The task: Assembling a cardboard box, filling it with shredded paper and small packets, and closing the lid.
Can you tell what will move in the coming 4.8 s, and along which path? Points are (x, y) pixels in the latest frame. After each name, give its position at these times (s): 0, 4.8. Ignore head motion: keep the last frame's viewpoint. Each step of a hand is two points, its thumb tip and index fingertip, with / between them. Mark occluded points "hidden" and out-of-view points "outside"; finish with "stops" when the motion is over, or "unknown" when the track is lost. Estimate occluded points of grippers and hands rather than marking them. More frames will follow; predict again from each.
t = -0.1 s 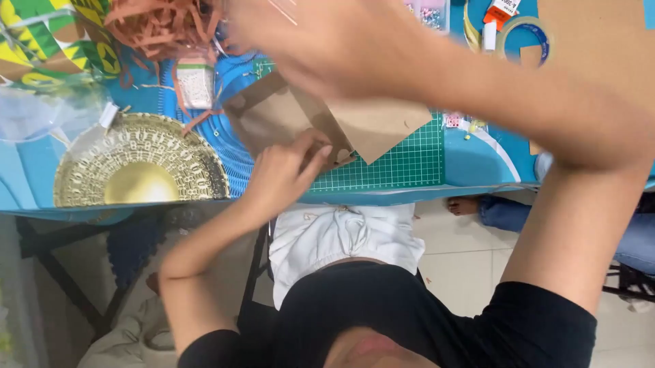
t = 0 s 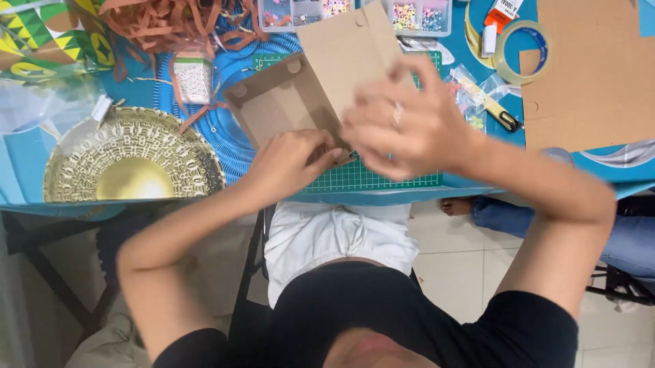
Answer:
brown cardboard box with lid: (319, 97) (325, 75)
large pile of orange shredded paper: (179, 22) outside
left hand: (336, 146)/(330, 149) (112, 17)/outside

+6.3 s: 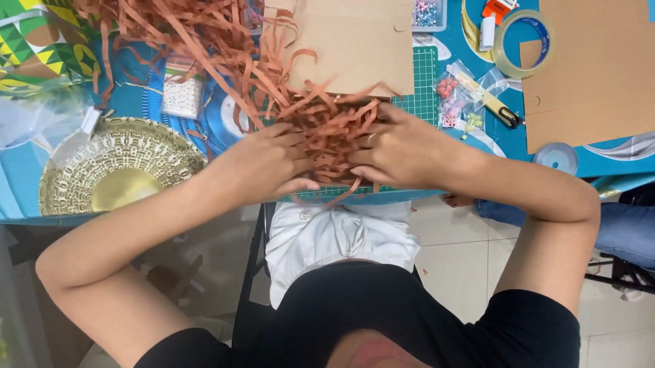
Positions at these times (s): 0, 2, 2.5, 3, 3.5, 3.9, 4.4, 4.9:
brown cardboard box with lid: (336, 92) (336, 92) (336, 92) (336, 92) (336, 92) (331, 103) (351, 101) (348, 90)
bunch of orange shredded paper: (330, 138) (324, 135) (324, 142) (321, 144) (334, 138) (339, 158) (344, 152) (358, 126)
large pile of orange shredded paper: (179, 31) (200, 47) (168, 19) (188, 26) (192, 15) (177, 27) stops
left hand: (320, 188)/(309, 166) (194, 123)/outside (252, 92)/(267, 79) (226, 20)/(223, 8) (257, 61)/outside (318, 215)/(313, 183) (337, 189)/(327, 158) (310, 181)/(335, 168)
right hand: (355, 171)/(358, 160) (358, 133)/(349, 120) (287, 91)/(295, 85) (325, 150)/(317, 154) (361, 125)/(354, 122) (365, 173)/(367, 163) (353, 153)/(360, 145) (425, 161)/(404, 162)

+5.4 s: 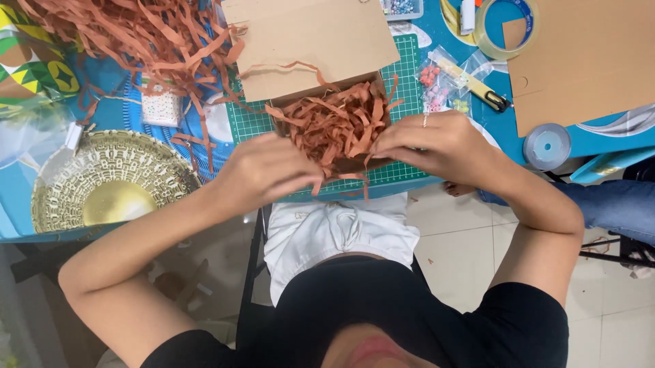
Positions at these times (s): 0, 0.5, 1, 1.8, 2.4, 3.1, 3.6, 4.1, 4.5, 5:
bunch of orange shredded paper: (336, 126) (334, 129) (333, 141) (321, 140) (334, 133) (332, 136) (337, 141) (330, 130) (339, 131) (335, 124)
left hand: (322, 186)/(319, 183) (327, 170)/(319, 150) (272, 125)/(275, 106) outside (317, 172)/(309, 150) (281, 182)/(275, 181) (303, 144)/(313, 129) (335, 174)/(320, 153) (309, 141)/(313, 133) (324, 157)/(336, 121)
right hand: (380, 153)/(372, 161) (343, 183)/(342, 150) (350, 140)/(346, 116) (367, 127)/(352, 128) (373, 153)/(379, 139) (417, 156)/(414, 157) (376, 126)/(357, 115) (341, 131)/(343, 128) (378, 136)/(341, 98) (370, 177)/(362, 186)

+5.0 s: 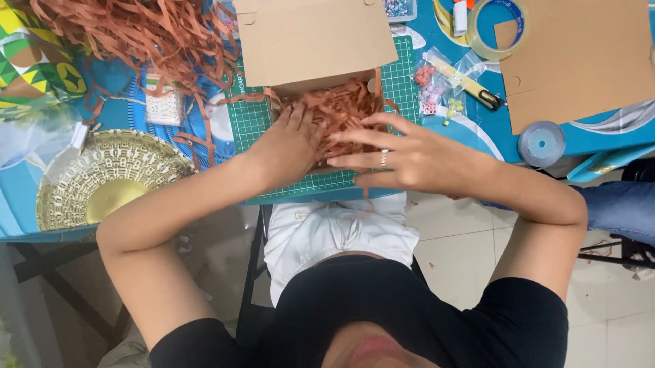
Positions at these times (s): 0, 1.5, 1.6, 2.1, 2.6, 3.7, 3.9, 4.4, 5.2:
bunch of orange shredded paper: (336, 121) (329, 126) (328, 126) (334, 134) (328, 127) (328, 127) (328, 127) (331, 130) (333, 132)
left hand: (324, 153)/(336, 119) (257, 100)/(239, 92) (233, 85)/(233, 95) (253, 92)/(248, 99) (179, 11)/(151, 6) (276, 151)/(270, 152) (281, 133)/(272, 136) (309, 149)/(310, 144) (336, 191)/(318, 161)
right hand: (370, 171)/(362, 179) (376, 123)/(346, 119) (366, 120)/(346, 114) (272, 112)/(272, 89) (357, 132)/(325, 96) (387, 130)/(396, 133) (388, 122)/(401, 131) (347, 153)/(344, 144) (347, 118)/(332, 113)

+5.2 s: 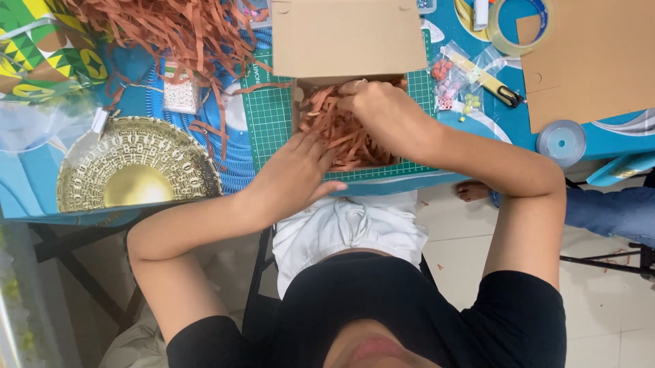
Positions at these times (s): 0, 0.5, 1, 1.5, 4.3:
bunch of orange shredded paper: (345, 127) (342, 128) (342, 125) (344, 123) (337, 114)
left hand: (345, 186)/(328, 156) (341, 172)/(325, 158) (336, 159)/(317, 155) (328, 157)/(316, 151) unknown
right hand: (359, 114)/(345, 108) (371, 140)/(359, 144) (362, 154)/(369, 161) (373, 145)/(386, 151) (431, 70)/(449, 58)

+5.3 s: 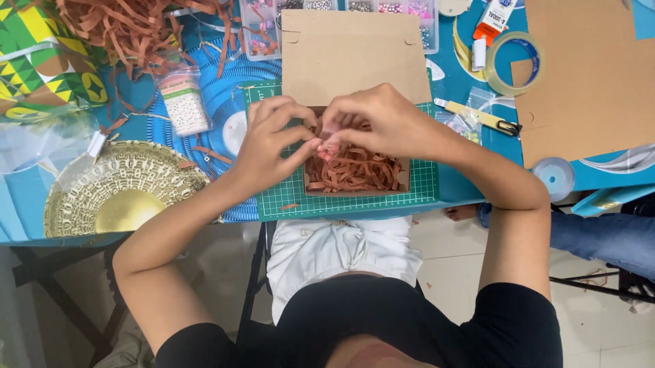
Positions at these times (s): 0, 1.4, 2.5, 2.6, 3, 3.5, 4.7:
bunch of orange shredded paper: (354, 164) (354, 164) (353, 147) stops
small packet of coral pink beads: (327, 147) (315, 133) (322, 139) (322, 139) (322, 139) (322, 139) hidden
small packet of pale pink and purple beads: (450, 122) (450, 122) (450, 122) (450, 122) (450, 122) (448, 125) (336, 139)
left hand: (321, 140)/(310, 144) (310, 132)/(299, 138) (309, 133)/(297, 137) (308, 133)/(298, 137) (307, 131)/(298, 135) (306, 131)/(299, 132) (329, 187)/(321, 148)
right hand: (325, 153)/(327, 136) (342, 150)/(320, 137) (367, 212)/(384, 190) (363, 213)/(385, 186) (360, 190)/(370, 179) (457, 135)/(450, 113) (356, 145)/(343, 131)

